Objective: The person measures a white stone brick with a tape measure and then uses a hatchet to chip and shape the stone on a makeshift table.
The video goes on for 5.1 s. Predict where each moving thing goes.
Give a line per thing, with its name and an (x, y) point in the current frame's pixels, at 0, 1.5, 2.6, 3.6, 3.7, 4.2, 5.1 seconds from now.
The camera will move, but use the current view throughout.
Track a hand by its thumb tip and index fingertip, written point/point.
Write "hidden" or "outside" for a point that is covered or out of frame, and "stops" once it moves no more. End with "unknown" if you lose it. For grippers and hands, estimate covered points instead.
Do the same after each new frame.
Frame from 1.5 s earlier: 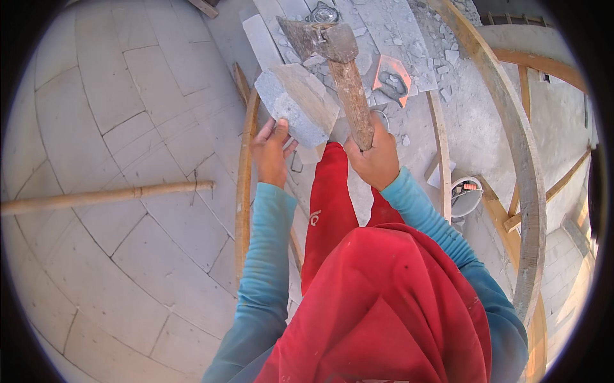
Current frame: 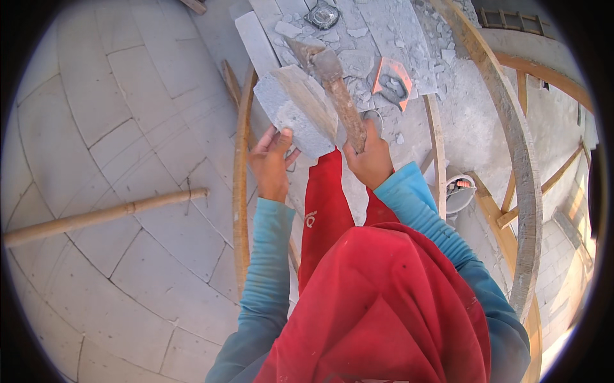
hatchet with wooden handle: (336, 88) (339, 119) (342, 112) (345, 109) (345, 95) (335, 71) (328, 80)
right hand: (344, 144)/(356, 124) (362, 164)/(367, 148) (361, 156)/(366, 142) (360, 153)/(367, 138) (356, 150)/(364, 132) (350, 130)/(359, 106) (349, 131)/(356, 110)

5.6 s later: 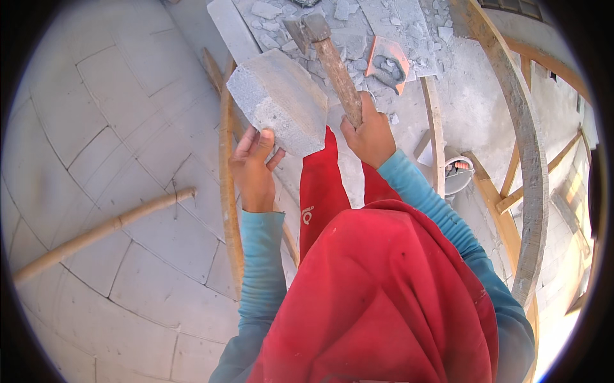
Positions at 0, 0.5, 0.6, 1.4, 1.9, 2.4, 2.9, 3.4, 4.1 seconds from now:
hatchet with wooden handle: (330, 59) (319, 44) (318, 50) (309, 38) (328, 63) (333, 90) (327, 90) (326, 82) (327, 67)
right hand: (344, 122)/(354, 98) (337, 113)/(349, 86) (335, 115)/(347, 91) (332, 110)/(341, 85) (344, 128)/(352, 105) (348, 138)/(355, 118) (349, 132)/(354, 113) (346, 124)/(351, 105) (346, 123)/(352, 104)

